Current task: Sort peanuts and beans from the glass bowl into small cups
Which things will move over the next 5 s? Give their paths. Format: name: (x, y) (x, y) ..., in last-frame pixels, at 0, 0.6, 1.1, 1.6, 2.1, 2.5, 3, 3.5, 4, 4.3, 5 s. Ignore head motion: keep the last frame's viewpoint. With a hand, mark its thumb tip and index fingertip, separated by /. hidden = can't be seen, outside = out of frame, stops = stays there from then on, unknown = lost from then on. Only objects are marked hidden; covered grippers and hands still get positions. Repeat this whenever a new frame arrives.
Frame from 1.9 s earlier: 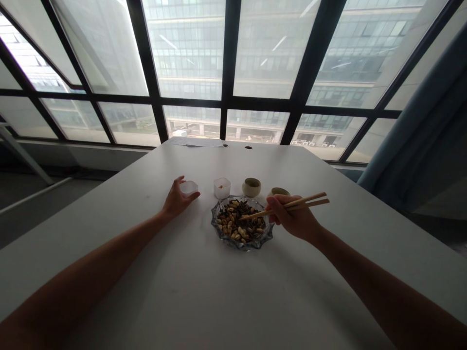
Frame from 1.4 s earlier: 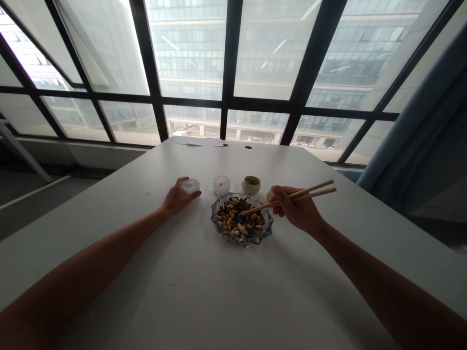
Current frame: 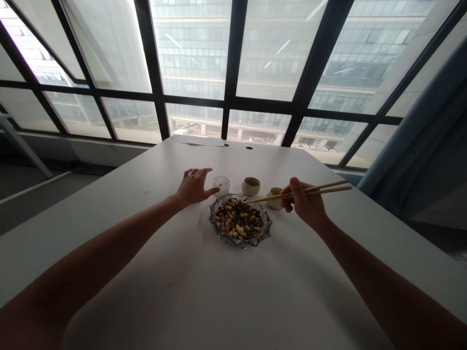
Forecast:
pair of wooden chopsticks: (298, 194) (305, 189) (323, 185) (302, 193) (293, 198) (292, 201) (293, 199) (304, 194) (332, 183) (331, 181) (293, 201)
left hand: (219, 189)/(213, 171) (222, 189)/(221, 168) (254, 195)/(251, 181) (255, 194)/(260, 177) (255, 195)/(248, 183) (218, 185)/(212, 172) (198, 195)/(188, 176) (196, 196)/(189, 177) (198, 198)/(195, 181) stops
right hand: (289, 177)/(282, 195) (301, 170)/(291, 190) (322, 165)/(306, 183) (290, 182)/(286, 191) (280, 185)/(276, 202) (274, 192)/(276, 207) (278, 189)/(277, 204) (289, 180)/(285, 198) (316, 166)/(310, 185) (316, 164)/(310, 185) (272, 197)/(276, 210)

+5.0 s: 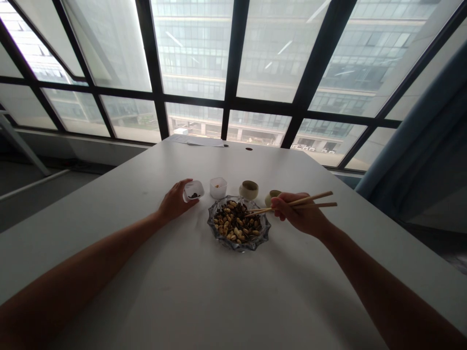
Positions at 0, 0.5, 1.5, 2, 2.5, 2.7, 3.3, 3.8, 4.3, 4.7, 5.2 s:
pair of wooden chopsticks: (292, 205) (291, 205) (299, 196) (302, 196) (315, 188) (317, 191) (315, 195) (316, 193) (288, 204) (291, 202) (287, 187)
round pale green ceramic cup: (249, 190) (249, 190) (249, 190) (249, 190) (249, 190) (249, 190) (257, 183) (249, 188) (244, 188) stops
left hand: (197, 199)/(192, 181) (197, 199)/(193, 181) (196, 198)/(187, 179) (220, 190)/(217, 169) (222, 190)/(217, 170) (245, 193)/(240, 174) (253, 194)/(259, 176) (253, 197)/(245, 184) (236, 185)/(232, 173) (201, 194)/(196, 179) (197, 195)/(187, 178)
right hand: (271, 200)/(275, 213) (273, 199)/(275, 212) (290, 181)/(283, 196) (292, 182)/(284, 196) (317, 168)/(301, 186) (316, 171)/(301, 187) (309, 178)/(296, 190) (307, 175)/(294, 195) (270, 201)/(272, 211) (274, 195)/(273, 208) (275, 179)/(272, 188)

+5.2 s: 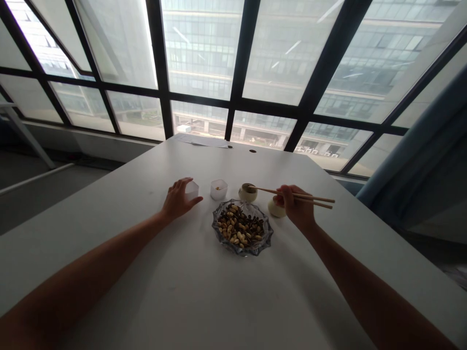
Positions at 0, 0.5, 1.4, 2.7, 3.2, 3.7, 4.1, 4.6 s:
pair of wooden chopsticks: (292, 195) (301, 203) (281, 226) (287, 221) (286, 223) (287, 221) (286, 221) (294, 212)
right hand: (281, 186)/(276, 194) (286, 189)/(282, 206) (259, 218)/(278, 233) (265, 212)/(278, 228) (264, 215)/(279, 230) (265, 213)/(276, 229) (265, 214)/(276, 229) (278, 200)/(276, 215)

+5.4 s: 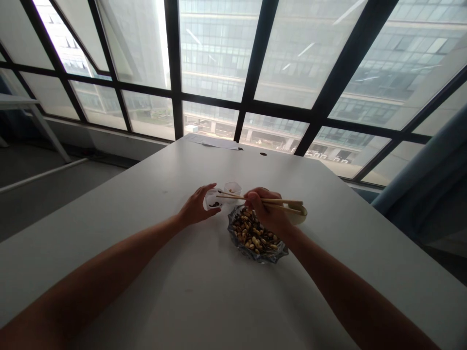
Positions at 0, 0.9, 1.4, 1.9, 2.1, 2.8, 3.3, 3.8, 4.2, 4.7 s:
pair of wooden chopsticks: (260, 200) (299, 215) (307, 211) (324, 219) (313, 211) (294, 214) (289, 223) (303, 211) (317, 210) (348, 227)
translucent plastic cup: (213, 199) (204, 191) stops
left hand: (219, 208)/(215, 184) (209, 197)/(201, 179) (216, 195)/(209, 175) (232, 196)/(239, 176) (232, 197)/(241, 176) (235, 198)/(235, 176) (235, 198)/(234, 178) (233, 202)/(242, 181) (237, 198)/(237, 179) (266, 205)/(261, 190)
right hand: (245, 193)/(244, 204) (289, 199)/(280, 214) (307, 194)/(295, 211) (329, 202)/(307, 213) (314, 195)/(294, 206) (282, 203)/(275, 214) (271, 215)/(276, 228) (301, 195)/(289, 209) (317, 194)/(301, 207) (340, 210)/(323, 216)

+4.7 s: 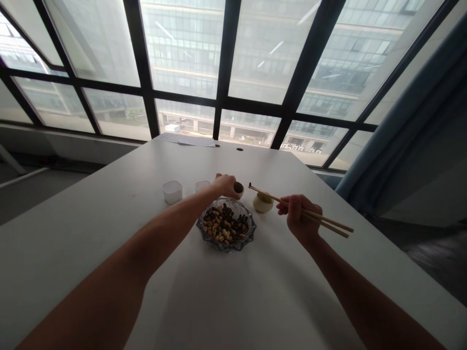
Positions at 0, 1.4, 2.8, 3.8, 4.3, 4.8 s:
pair of wooden chopsticks: (299, 209) (268, 205) (271, 200) (272, 190) (268, 206) (271, 202)
left hand: (240, 198)/(235, 184) (242, 196)/(235, 180) (185, 200)/(174, 178) stops
right hand: (292, 194)/(282, 201) (256, 195)/(254, 208) (257, 187)/(254, 200) (257, 183)/(258, 192) (254, 192)/(258, 214) (254, 191)/(252, 205)

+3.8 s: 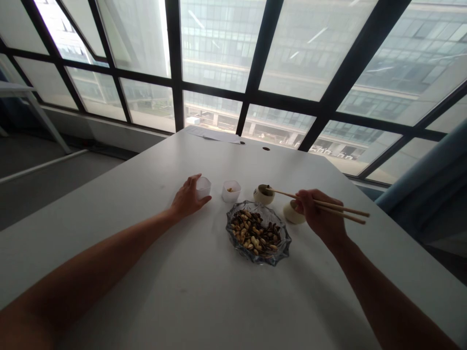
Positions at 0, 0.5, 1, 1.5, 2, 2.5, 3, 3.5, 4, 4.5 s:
pair of wooden chopsticks: (317, 203) (317, 223) (318, 218) (303, 224) (307, 223) (287, 191) (297, 208) (295, 195) (306, 209) (301, 226)
right hand: (299, 192)/(296, 202) (302, 204)/(299, 229) (298, 202)/(290, 216) (283, 211)/(280, 227) (294, 207)/(286, 221) (285, 174)/(272, 189) (285, 192)/(277, 208) (287, 176)/(274, 191) (293, 193)/(283, 208) (290, 212)/(281, 222)

